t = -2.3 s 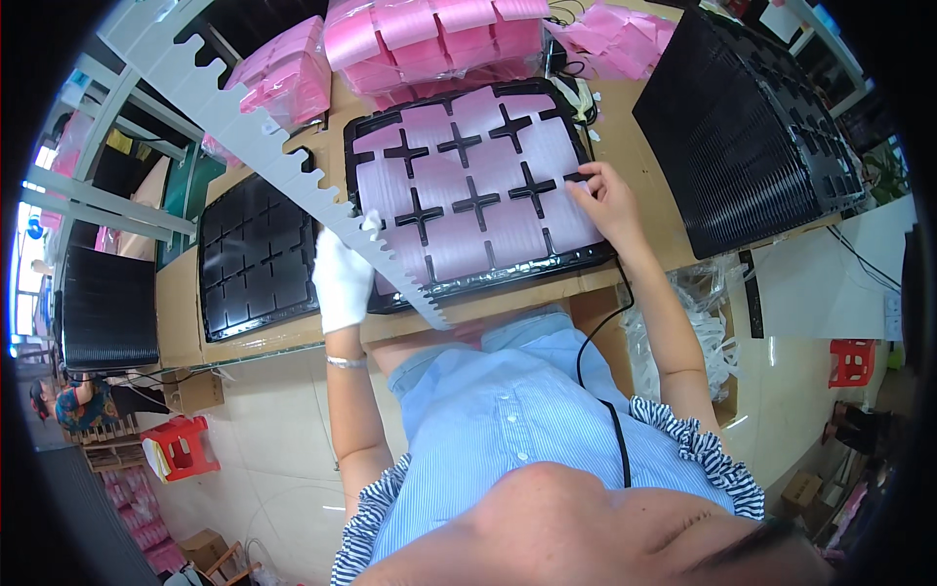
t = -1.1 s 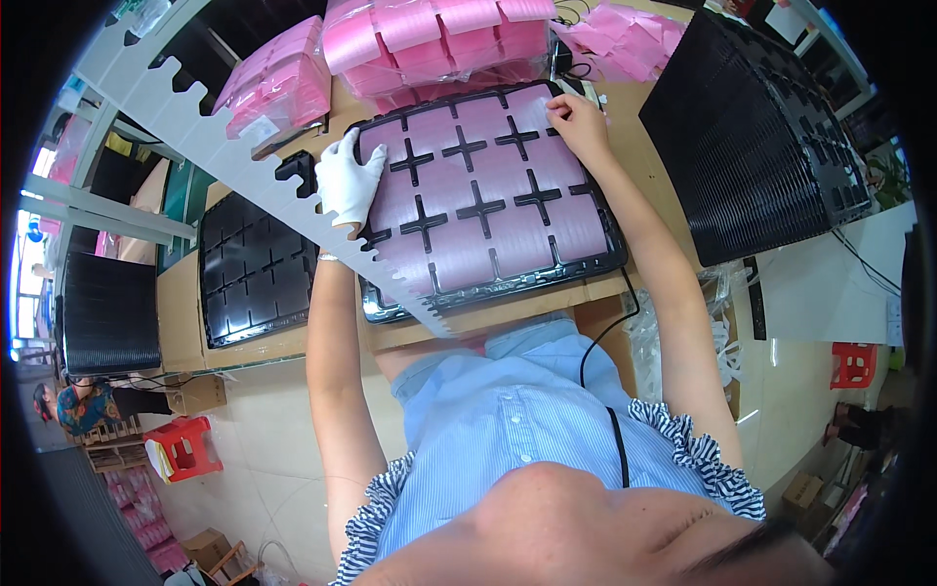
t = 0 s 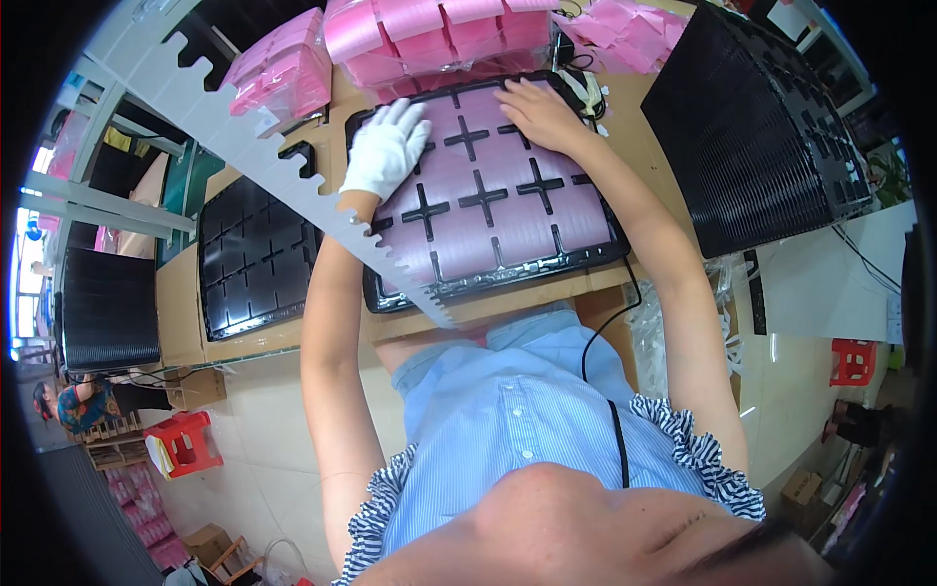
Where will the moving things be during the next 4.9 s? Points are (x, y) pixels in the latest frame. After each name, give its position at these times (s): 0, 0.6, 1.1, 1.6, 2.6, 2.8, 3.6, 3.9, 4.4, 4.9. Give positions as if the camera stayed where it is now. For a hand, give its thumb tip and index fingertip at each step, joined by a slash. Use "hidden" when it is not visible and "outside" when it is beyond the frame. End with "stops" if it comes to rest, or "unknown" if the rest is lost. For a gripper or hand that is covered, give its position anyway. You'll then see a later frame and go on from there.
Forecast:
black plastic tray: (477, 179) (477, 179) (477, 179) (481, 182) (127, 280) (223, 252) (255, 249) stops
pink slotted foam sheet: (477, 177) (477, 177) (477, 177) (481, 181) (130, 284) hidden hidden hidden hidden hidden
long white strip of adhesive tabs: (263, 167) (263, 167) (263, 167) (263, 167) (263, 167) (263, 167) (263, 167) (294, 266) (310, 248) (273, 250)
small white adhesive tab: hidden hidden hidden hidden hidden hidden hidden hidden (419, 294) (398, 188)
left hand: (422, 131)/(414, 112) (387, 291)/(399, 267) (403, 295)/(400, 280) (369, 271)/(357, 258) (141, 385)/(127, 368) (262, 314)/(253, 300) (366, 249)/(352, 242) (373, 263)/(377, 253) (403, 270)/(396, 266) (366, 253)/(367, 259)
right hand: (510, 114)/(507, 97) (614, 245)/(596, 226) (596, 249)/(595, 228) (597, 202)/(605, 169) (679, 223)/(658, 204) (667, 222)/(644, 207) (608, 213)/(590, 199) (455, 299)/(443, 276) (430, 301)/(431, 289) (406, 240)/(404, 229)

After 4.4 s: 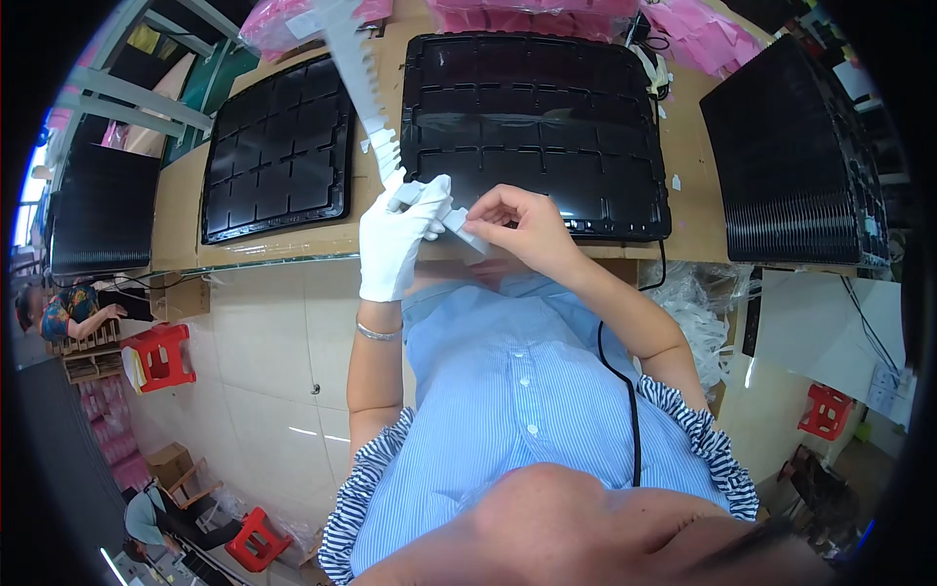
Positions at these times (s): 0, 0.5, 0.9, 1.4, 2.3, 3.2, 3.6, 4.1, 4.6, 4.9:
long white strip of adhesive tabs: (375, 129) (324, 132) (328, 117) (324, 123) (290, 175) (305, 163) (310, 161) (348, 139) (359, 107) (360, 79)
small white adhesive tab: (457, 220) (448, 112) (445, 61) (442, 60) hidden hidden hidden hidden hidden hidden
small white adhesive tab: hidden hidden hidden hidden hidden hidden hidden hidden (520, 128) (610, 65)
left hand: (447, 190)/(436, 187) (407, 167)/(404, 175) (423, 171)/(422, 182) (424, 172)/(420, 183) (393, 193)/(377, 191) (399, 188)/(394, 195) (399, 187)/(391, 193) (422, 182)/(413, 181) (439, 154)/(432, 159) (448, 159)/(440, 161)
right hand: (468, 229)/(470, 217) (456, 160)/(458, 148) (445, 57)/(453, 52) (443, 63)/(451, 58) (448, 203)/(453, 195) (450, 206)/(456, 191) (447, 200)/(455, 192) (443, 196)/(440, 188) (538, 126)/(540, 122) (610, 64)/(619, 65)

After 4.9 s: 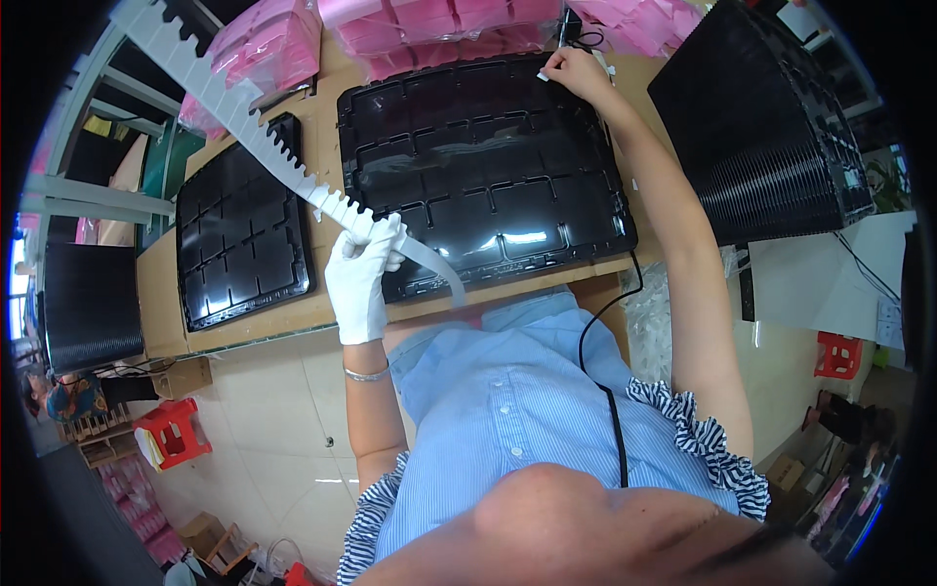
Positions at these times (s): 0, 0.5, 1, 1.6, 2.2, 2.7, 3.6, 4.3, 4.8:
pink slotted foam sheet: hidden hidden hidden hidden hidden hidden outside outside (433, 10)
long white strip of adhesive tabs: (286, 168) (294, 157) (344, 155) (346, 153) (364, 141) (280, 149) (322, 149) stops
left hand: (391, 221)/(385, 223) (396, 223)/(388, 226) (455, 238)/(445, 231) (450, 233)/(443, 241) (456, 236)/(449, 233) (437, 299)/(423, 302) (417, 94)/(409, 90) outside (352, 65)/(348, 48)
right hand: (543, 73)/(552, 72) (543, 77)/(552, 77) (483, 239)/(480, 234) (581, 229)/(587, 223) (586, 218)/(593, 215) (665, 308)/(669, 303) outside (461, 29)/(451, 19) (553, 51)/(545, 51)

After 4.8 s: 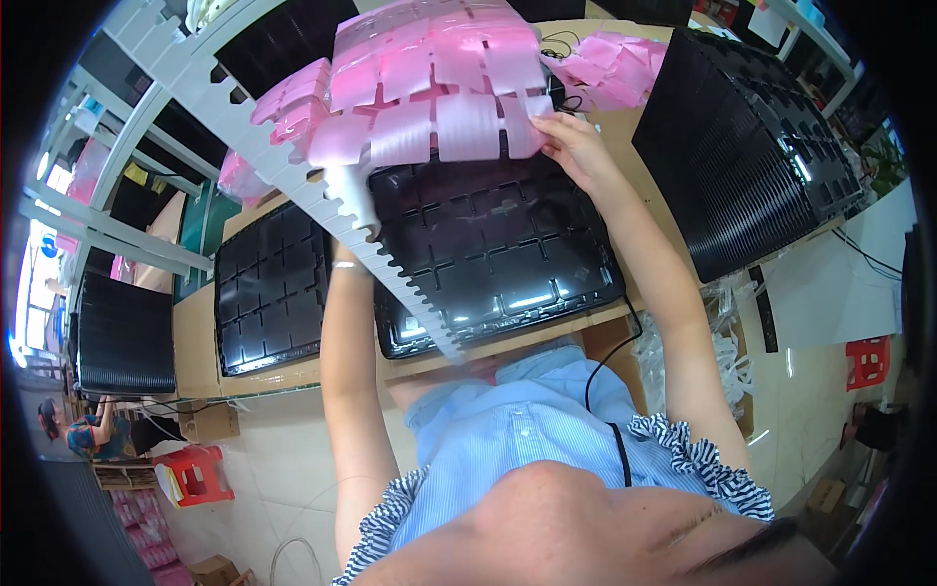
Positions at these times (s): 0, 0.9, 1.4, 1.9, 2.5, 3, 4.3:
black plastic tray: (490, 246) (490, 246) (490, 246) (490, 246) (490, 246) (490, 246) (192, 280)
pink slotted foam sheet: (432, 91) (479, 225) (480, 232) (481, 232) (481, 232) (481, 232) (194, 263)
left hand: (367, 145)/(363, 129) (403, 299)/(389, 318) (398, 295)/(379, 299) (414, 201)/(398, 176) (415, 235)/(414, 206) (404, 330)/(402, 317) (111, 345)/(102, 322)
right hand: (537, 118)/(532, 119) (582, 252)/(590, 246) (586, 249)/(600, 226) (522, 167)/(517, 145) (542, 198)/(531, 176) (599, 284)/(590, 267) (576, 185)/(554, 166)

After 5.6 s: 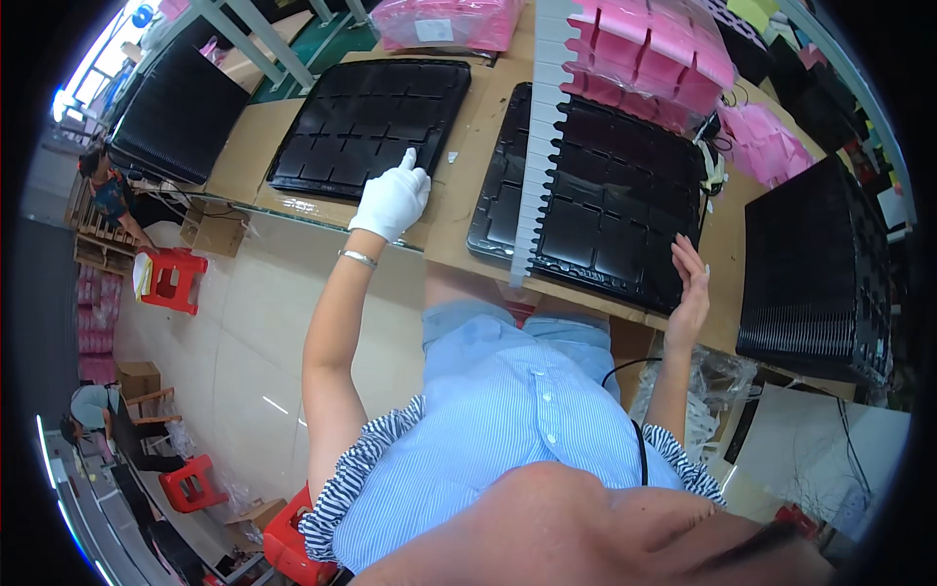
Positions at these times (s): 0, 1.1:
long white strip of adhesive tabs: (542, 139) (438, 115)
left hand: (428, 181)/(413, 187) (497, 187)/(490, 198)
right hand: (706, 273)/(675, 247) (543, 124)/(545, 119)

